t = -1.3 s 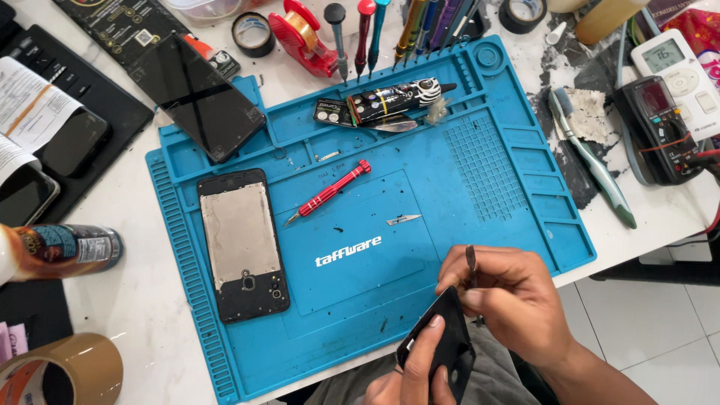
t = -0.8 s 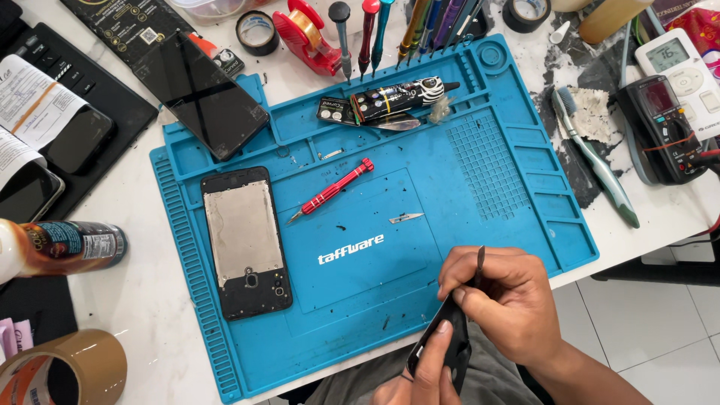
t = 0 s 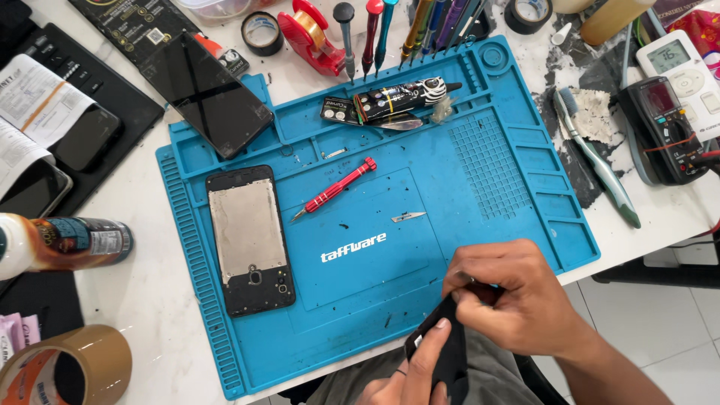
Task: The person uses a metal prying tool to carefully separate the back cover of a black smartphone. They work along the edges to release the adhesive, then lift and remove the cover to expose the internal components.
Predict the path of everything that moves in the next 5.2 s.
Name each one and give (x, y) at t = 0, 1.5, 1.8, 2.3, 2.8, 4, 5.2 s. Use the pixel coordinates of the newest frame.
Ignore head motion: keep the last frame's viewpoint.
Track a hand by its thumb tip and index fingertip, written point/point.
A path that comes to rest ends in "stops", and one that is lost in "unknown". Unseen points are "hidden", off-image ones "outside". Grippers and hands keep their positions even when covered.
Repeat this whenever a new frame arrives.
black smartphone with white sticker: (443, 349) (435, 354) (434, 350) (441, 348) (441, 349) (425, 372) (429, 368)
metal prying tool: (481, 291) hidden hidden (477, 277) (479, 279) (469, 293) (479, 307)
left hand: (433, 384)/(444, 323) (435, 374)/(404, 314) (432, 381)/(405, 312) (444, 374)/(432, 335) (440, 373)/(435, 328) (415, 393)/(419, 329) (418, 363)/(424, 337)
right hand: (470, 289)/(462, 307) (539, 297)/(550, 312) (479, 293)/(470, 290) (453, 304)/(449, 307) (463, 311)/(451, 308) (462, 322)/(472, 328) (458, 305)/(434, 333)

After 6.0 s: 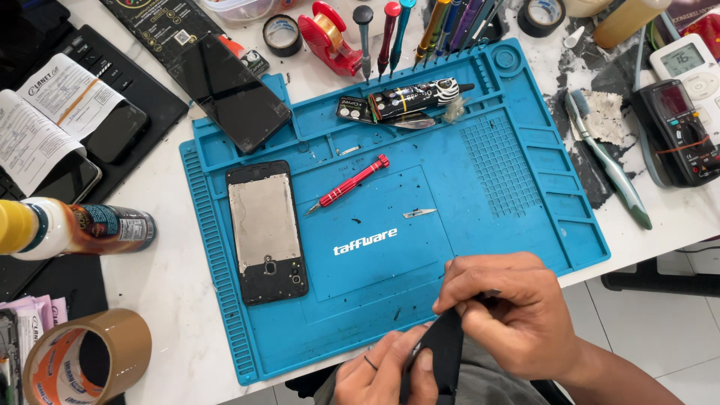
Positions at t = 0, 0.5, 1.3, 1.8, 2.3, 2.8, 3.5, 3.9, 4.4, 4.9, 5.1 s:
black smartphone with white sticker: (439, 354) (440, 355) (438, 359) (433, 359) (425, 356) (367, 287) (358, 283) stops
metal prying tool: (486, 296) (484, 305) (481, 315) (487, 285) (499, 297) (480, 269) (459, 257) (473, 225) (459, 223) (466, 222) (467, 224)
left hand: (422, 347)/(428, 324) (426, 350)/(432, 323) (425, 350)/(429, 323) (412, 353)/(415, 329) (409, 344)/(412, 325) (380, 280)/(379, 244) (396, 288)/(395, 254) (398, 290)/(388, 253) stops
right hand: (467, 297)/(445, 313) (462, 301)/(441, 320) (465, 303)/(439, 313) (479, 278)/(452, 279) (457, 278)/(453, 293) (457, 262)/(432, 245) (446, 242)/(411, 236) (409, 245)/(400, 243) (411, 246)/(409, 253) (409, 245)/(403, 243) (407, 249)/(403, 245)

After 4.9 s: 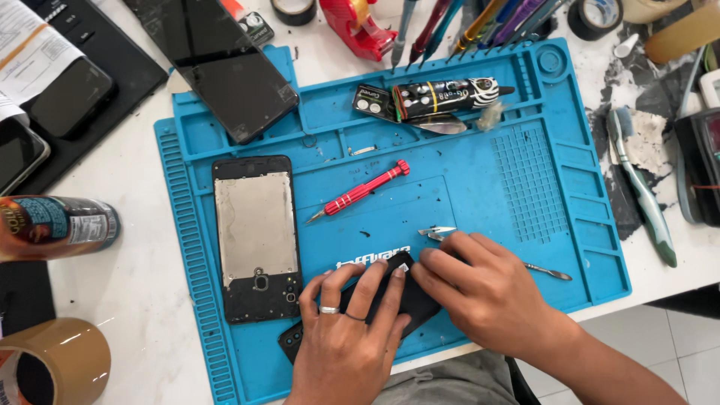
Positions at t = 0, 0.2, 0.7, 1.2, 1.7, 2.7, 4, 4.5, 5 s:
metal prying tool: (501, 256) (501, 259) (497, 262) (493, 264) (492, 273) (496, 268) (502, 266) (498, 267) hidden
right hand: (431, 276)/(421, 269) (428, 280)/(421, 271) (430, 270)/(423, 268) (429, 271)/(419, 269) (422, 272)/(423, 278) (425, 263)/(421, 268) (423, 262)/(417, 260) (433, 270)/(421, 270) (411, 262)/(411, 257)

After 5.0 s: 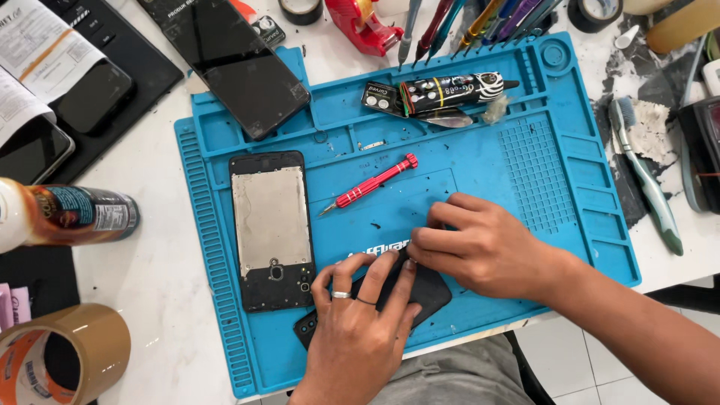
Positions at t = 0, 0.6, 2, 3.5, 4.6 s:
metal prying tool: hidden hidden (520, 273) (514, 275) (497, 272)
right hand: (419, 251)/(420, 247) (413, 253)/(417, 248) (414, 260)/(429, 253) (434, 258)/(430, 251) (437, 267)/(435, 259)

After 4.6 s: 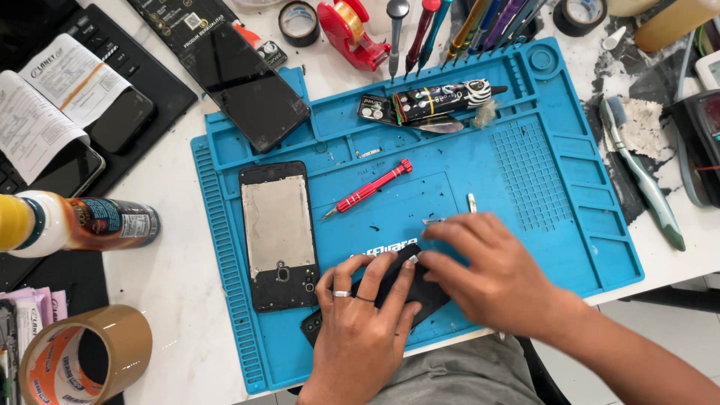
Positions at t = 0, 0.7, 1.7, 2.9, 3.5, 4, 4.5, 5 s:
metal prying tool: (486, 267) (486, 267) (502, 260) (469, 306) (466, 303) (472, 310) (456, 295) (456, 299)
left hand: (416, 304)/(410, 269) (415, 305)/(410, 270) (430, 312)/(409, 277) (426, 323)/(430, 279) stops
right hand: (427, 263)/(427, 256) (421, 258)/(422, 256) (479, 251)/(493, 225) (457, 311)/(436, 269) (448, 309)/(434, 264) (458, 319)/(441, 274) (443, 301)/(428, 256) (452, 304)/(431, 260)

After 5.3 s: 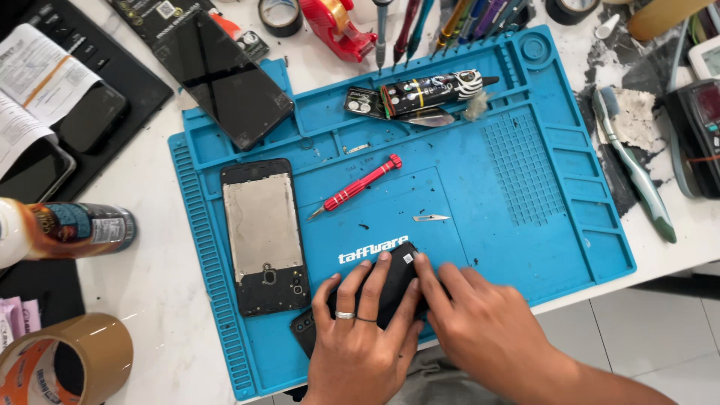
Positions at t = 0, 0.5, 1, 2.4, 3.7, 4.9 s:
metal prying tool: (447, 292) (454, 301) (444, 283) (454, 293) (455, 292) (454, 266)
right hand: (435, 301)/(420, 256) (450, 305)/(431, 265) (426, 290)/(416, 244) (453, 299)/(427, 259) (445, 295)/(423, 261) (452, 278)/(414, 252)

